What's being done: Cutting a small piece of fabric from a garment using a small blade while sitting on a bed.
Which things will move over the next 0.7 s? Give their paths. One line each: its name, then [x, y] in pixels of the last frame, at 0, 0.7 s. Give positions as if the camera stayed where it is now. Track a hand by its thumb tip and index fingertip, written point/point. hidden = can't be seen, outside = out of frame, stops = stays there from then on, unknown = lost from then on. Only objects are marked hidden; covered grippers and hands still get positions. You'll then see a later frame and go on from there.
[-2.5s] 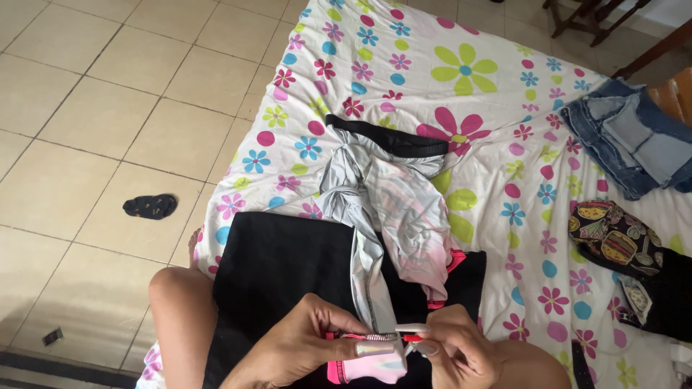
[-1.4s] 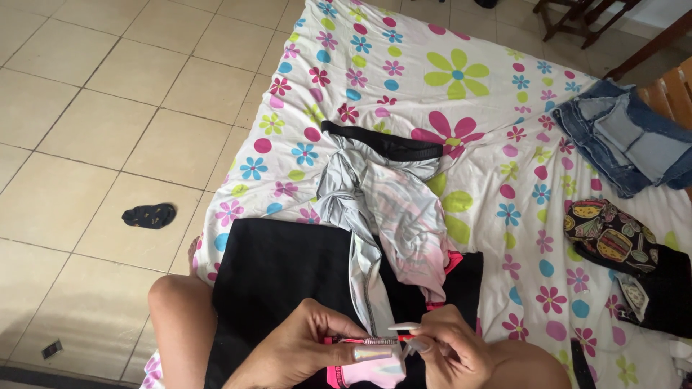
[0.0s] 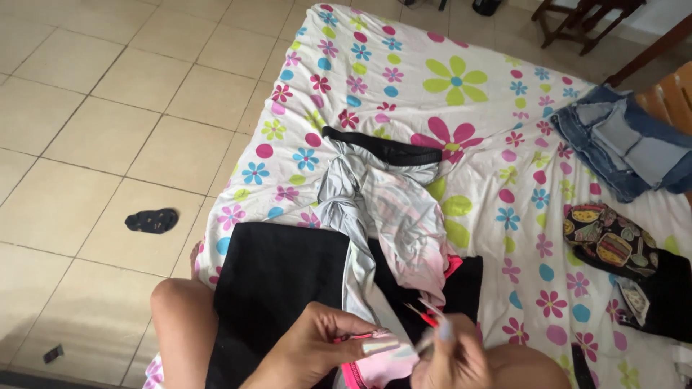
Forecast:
small red-handled blade: [427, 319] [409, 348]
left hand: [383, 346]/[397, 337] [365, 321]/[391, 325]
right hand: [440, 326]/[433, 321] [458, 375]/[436, 370]

